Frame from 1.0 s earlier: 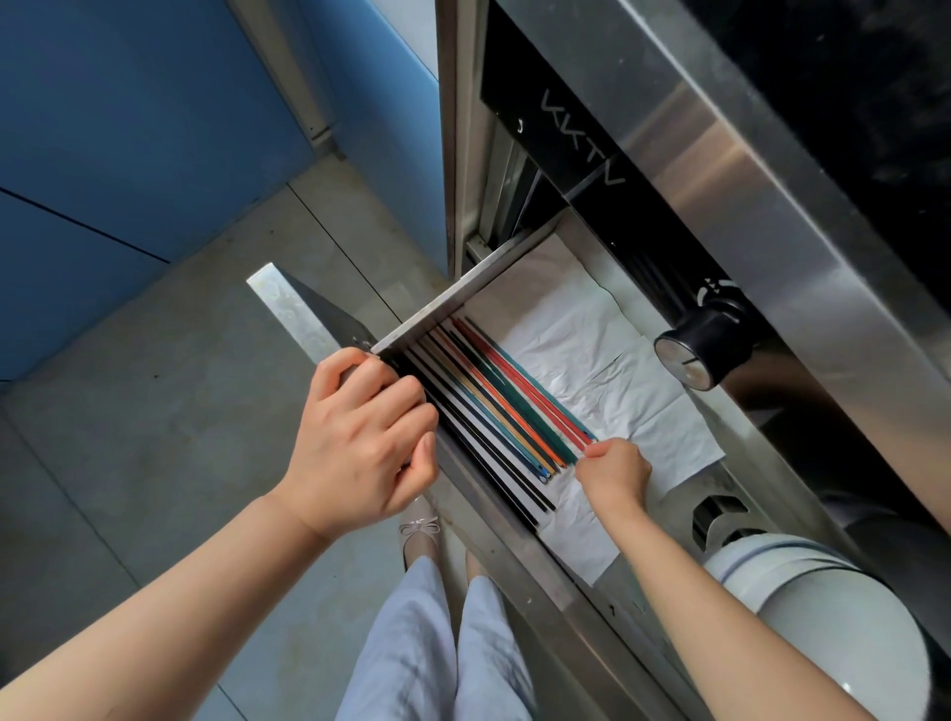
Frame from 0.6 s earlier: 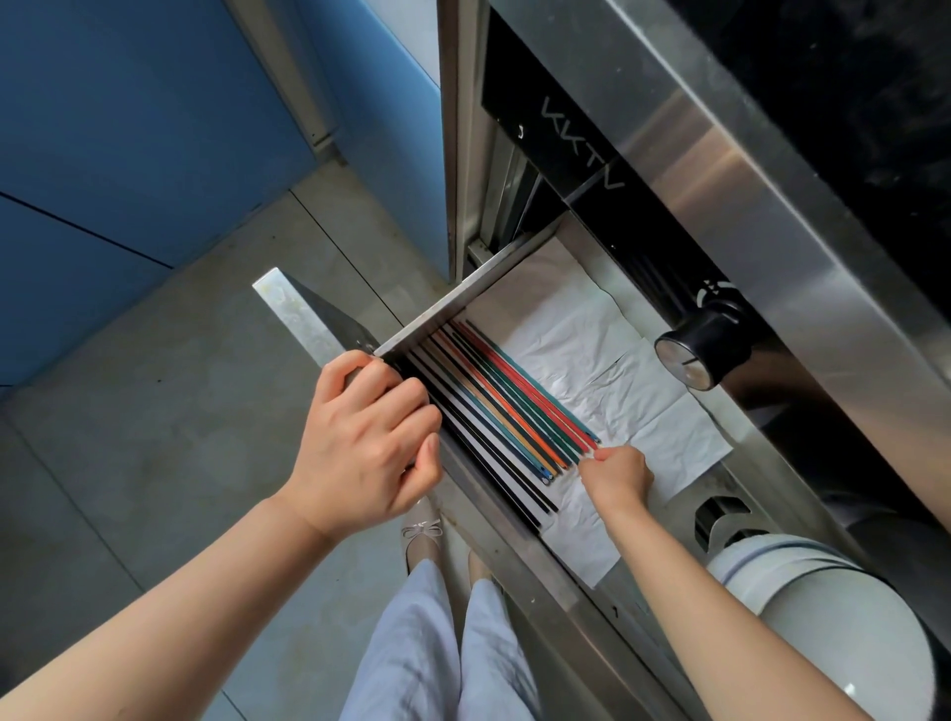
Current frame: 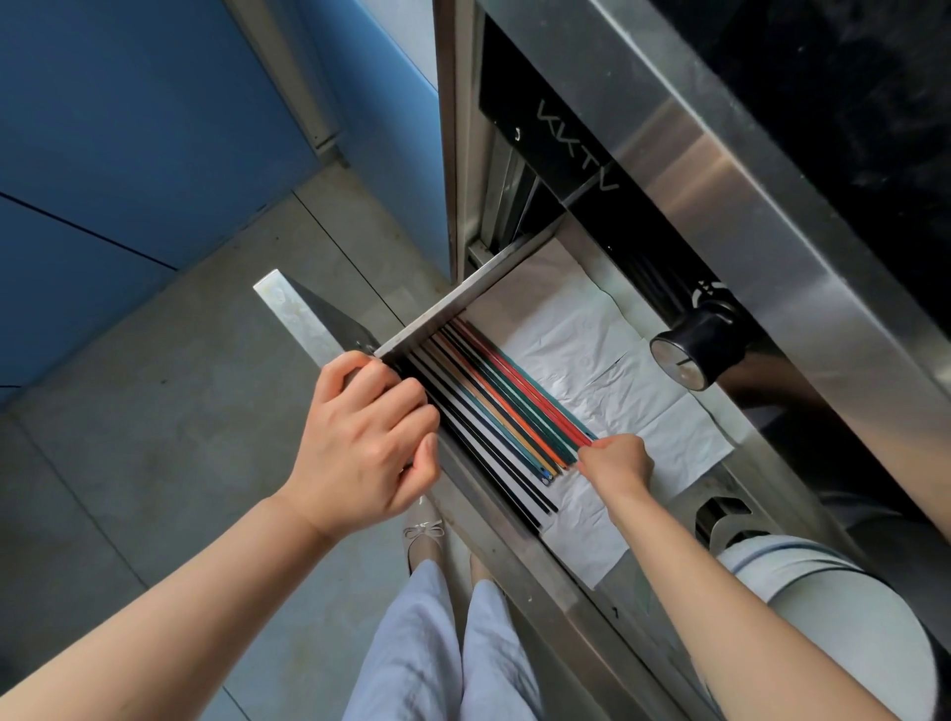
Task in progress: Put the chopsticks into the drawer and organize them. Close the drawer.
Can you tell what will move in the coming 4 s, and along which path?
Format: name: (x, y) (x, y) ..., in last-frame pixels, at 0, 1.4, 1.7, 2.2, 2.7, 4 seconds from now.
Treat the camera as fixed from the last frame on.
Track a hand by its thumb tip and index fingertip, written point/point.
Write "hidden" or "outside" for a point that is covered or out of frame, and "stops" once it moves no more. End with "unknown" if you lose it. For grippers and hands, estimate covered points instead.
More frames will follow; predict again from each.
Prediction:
stainless steel drawer: (606, 516) (748, 682) (721, 658) (729, 628) (773, 577) (825, 517)
left hand: (422, 408)/(407, 421) (414, 504)/(421, 491) (443, 488)/(434, 500) (456, 474)/(445, 464) (549, 396)/(525, 383) (638, 316)/(635, 321)
right hand: (591, 459)/(583, 465) (625, 688)/(603, 656) outside/(599, 703) outside/(630, 688) (754, 638)/(727, 600) (852, 560)/(825, 512)

